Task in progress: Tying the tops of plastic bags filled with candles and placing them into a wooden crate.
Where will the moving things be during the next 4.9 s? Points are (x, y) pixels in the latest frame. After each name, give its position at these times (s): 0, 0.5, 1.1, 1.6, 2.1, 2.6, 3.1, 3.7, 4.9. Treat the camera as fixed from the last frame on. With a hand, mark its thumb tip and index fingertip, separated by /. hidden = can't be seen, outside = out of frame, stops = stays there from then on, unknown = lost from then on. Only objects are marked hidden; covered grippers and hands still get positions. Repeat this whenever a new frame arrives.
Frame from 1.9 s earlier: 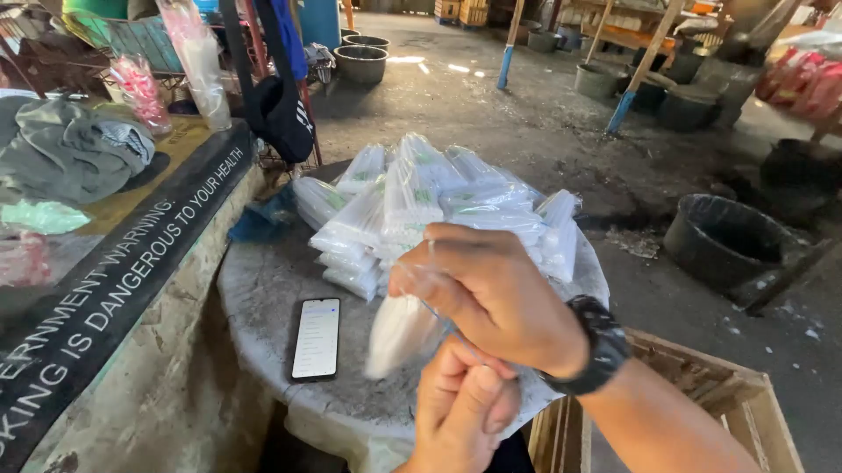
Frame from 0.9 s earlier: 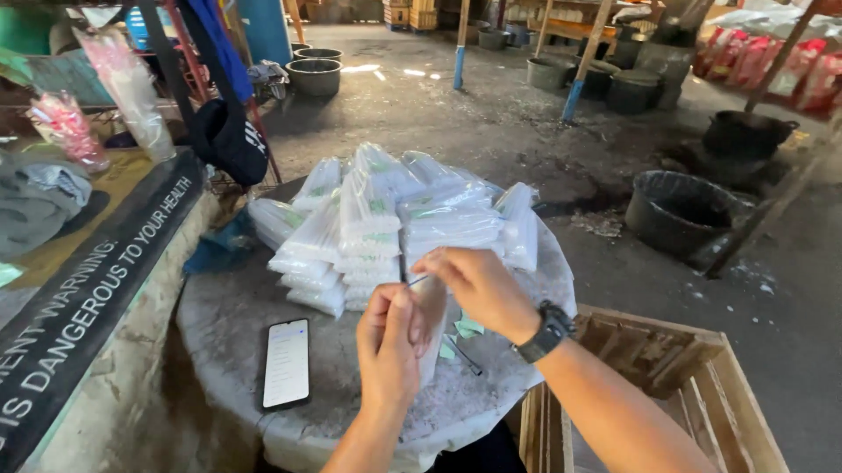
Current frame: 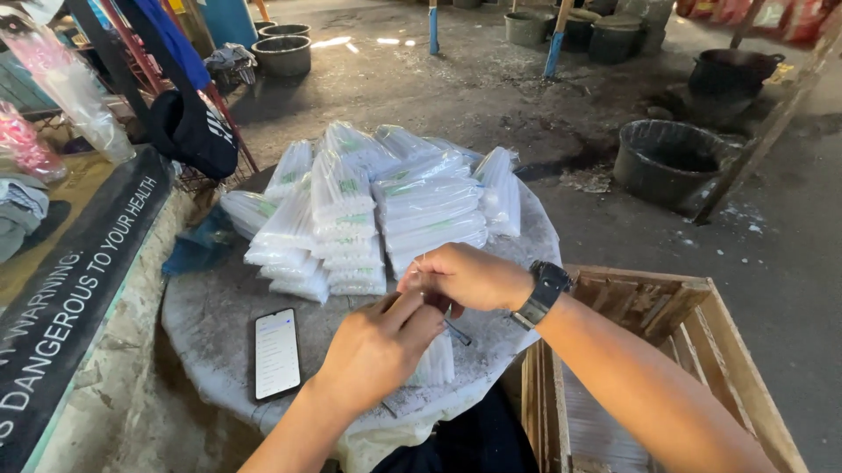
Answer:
clear bag of white candles: (433, 355) (434, 351) (398, 319) (394, 328) (403, 357) (406, 358) (398, 354) (401, 356) (395, 360)
thin blue tie string: (410, 319) (425, 349) (444, 387) (417, 346) (392, 309) (411, 308) hidden hidden (395, 321)
left hand: (421, 315)/(423, 327) (433, 314)/(430, 312) (432, 346)/(423, 358) (425, 361)/(413, 368) (273, 326)/(269, 312) (389, 304)/(395, 299) (385, 281)/(380, 287) (386, 283)/(380, 289) (369, 313)/(361, 320)
right hand: (408, 279)/(404, 301) (409, 279)/(411, 299) (398, 280)/(389, 302) (415, 308)/(390, 312) (407, 291)/(395, 296) (411, 283)/(393, 290) (397, 288)/(392, 287) (403, 288)/(395, 290) (456, 338)/(464, 357)

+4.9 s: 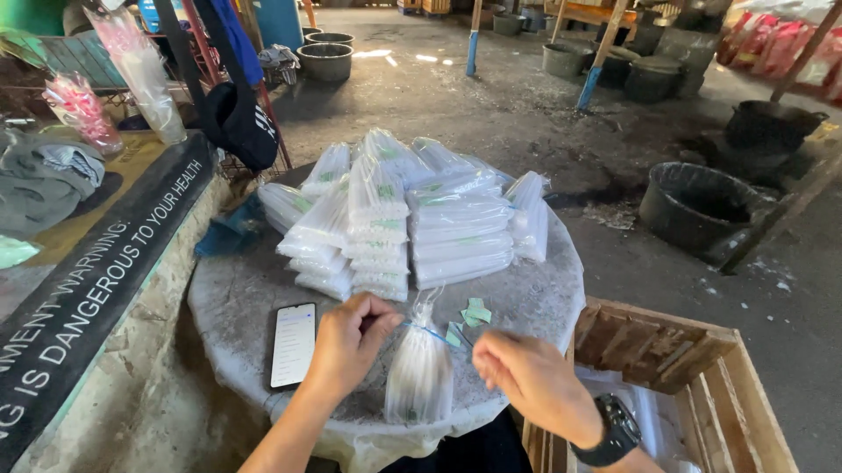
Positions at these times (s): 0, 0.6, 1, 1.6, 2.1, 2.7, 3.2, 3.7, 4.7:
thin blue tie string: (424, 328) (430, 332) (428, 335) (423, 341) (427, 326) (432, 307) hidden hidden (427, 335)
left hand: (398, 318)/(389, 323) (418, 316)/(421, 321) (415, 328)/(408, 343) (367, 353)/(377, 362) (414, 314)/(413, 325) (408, 310)/(417, 315) (419, 300)/(412, 301) (416, 301)/(417, 319) (409, 314)/(412, 314)
right hand: (483, 354)/(490, 374) (482, 393)/(484, 378) (442, 355)/(424, 353) (439, 334)/(427, 336) (437, 332)/(432, 333) (431, 311)/(419, 311) (436, 311)/(432, 314) (439, 309)/(437, 304) (463, 364)/(459, 376)

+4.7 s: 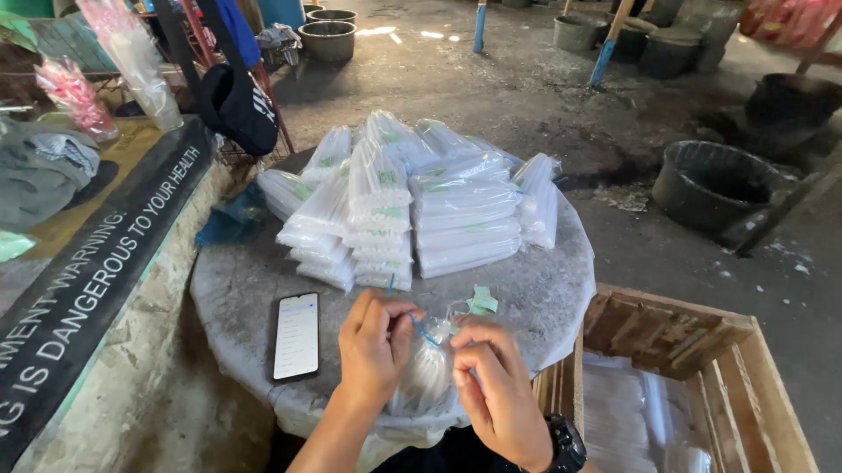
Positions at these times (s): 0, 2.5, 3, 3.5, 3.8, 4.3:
clear bag of white candles: (428, 371) (456, 157) stops
left hand: (408, 312)/(411, 311) (405, 376)/(402, 376) (407, 384)/(407, 386) (409, 385)/(407, 386) (411, 391)/(411, 393) (421, 388)/(416, 388)

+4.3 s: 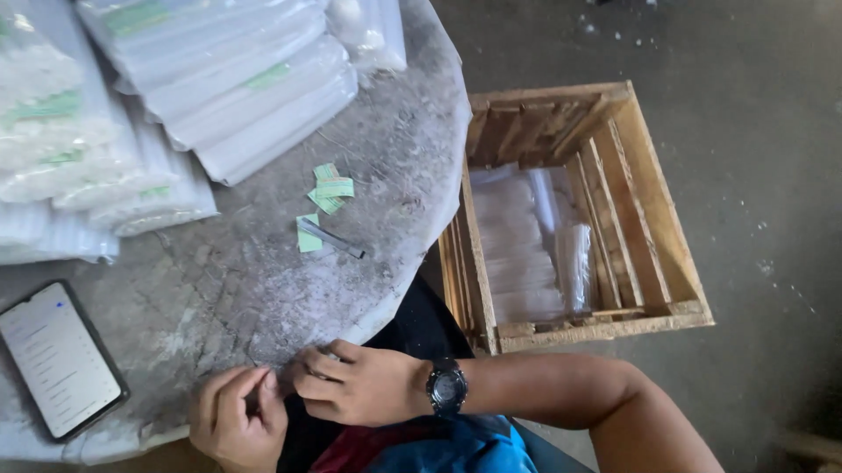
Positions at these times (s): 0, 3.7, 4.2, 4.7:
clear bag of white candles: (574, 268) outside (58, 448) (121, 414)
right hand: (305, 398)/(310, 390) (371, 405)/(362, 391) outside outside

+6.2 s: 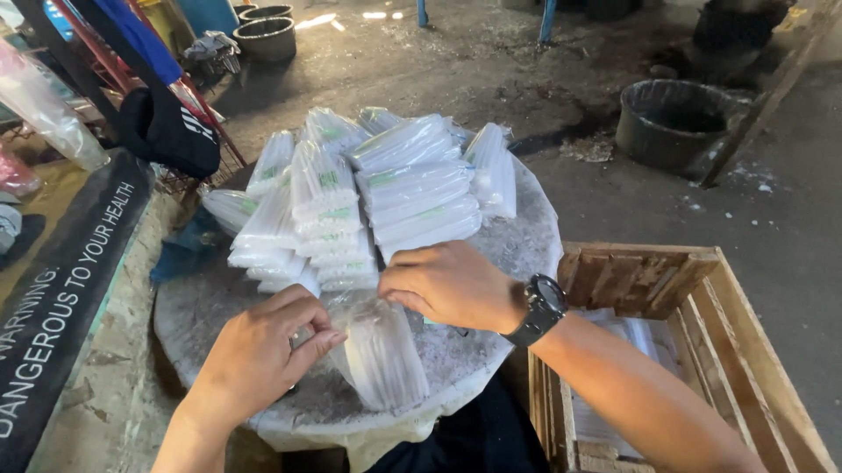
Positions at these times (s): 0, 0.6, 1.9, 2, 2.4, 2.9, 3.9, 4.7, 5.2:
clear bag of white candles: (379, 352) (382, 352) (391, 334) (393, 334) (392, 342) (390, 332) (383, 342) (374, 343) (385, 334)
left hand: (339, 336)/(316, 343) (368, 327)/(357, 309) (372, 263)/(380, 267) (360, 281)/(364, 298) (353, 311)/(351, 322) (358, 268)/(359, 273) (369, 262)/(375, 265) (368, 233)/(368, 231) (275, 258)/(273, 236)
right hand: (385, 296)/(384, 297) (387, 355)/(374, 321) (401, 329)/(398, 310) (402, 325)/(397, 309) (390, 328)/(390, 315) (394, 327)/(393, 310) (371, 286)/(367, 298) (364, 282)/(357, 285) (392, 256)/(384, 274)

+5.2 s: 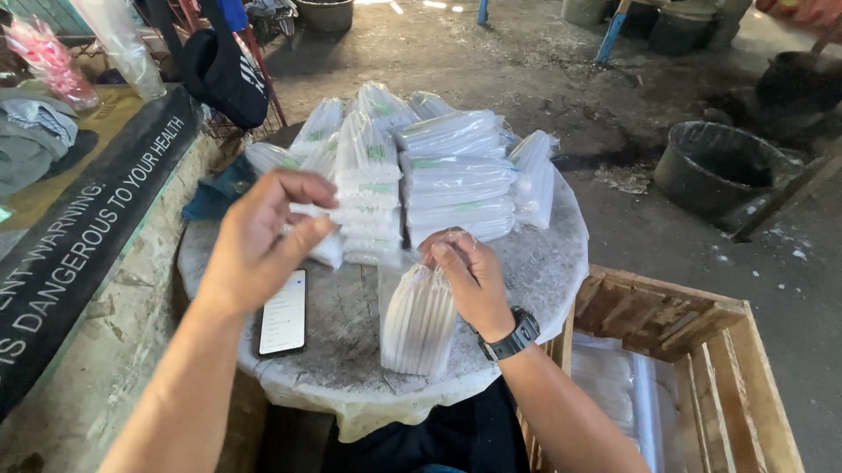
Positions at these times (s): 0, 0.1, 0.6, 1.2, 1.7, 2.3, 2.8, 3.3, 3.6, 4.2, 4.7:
clear bag of white candles: (417, 317) (414, 317) (407, 318) (410, 326) (418, 333) (424, 328) (441, 319) (437, 322) (439, 328) (434, 325) (435, 322)
left hand: (331, 220)/(331, 198) (368, 270)/(363, 240) (407, 265)/(397, 272) (432, 304)/(408, 297) (451, 296)/(443, 280) (454, 269)/(447, 263) (436, 283)/(430, 263) (439, 265)/(440, 256) (448, 279)/(445, 273) (458, 270)/(460, 272) (448, 242)/(441, 240)
right hand: (439, 242)/(426, 258) (430, 243)/(419, 259) (403, 248)/(397, 257) (394, 259)/(391, 235) (380, 251)/(367, 232) (407, 313)/(406, 293) (421, 300)/(411, 294) (418, 299)/(414, 292) (411, 312)/(413, 299) (440, 297)/(456, 296) (425, 268)/(423, 266)

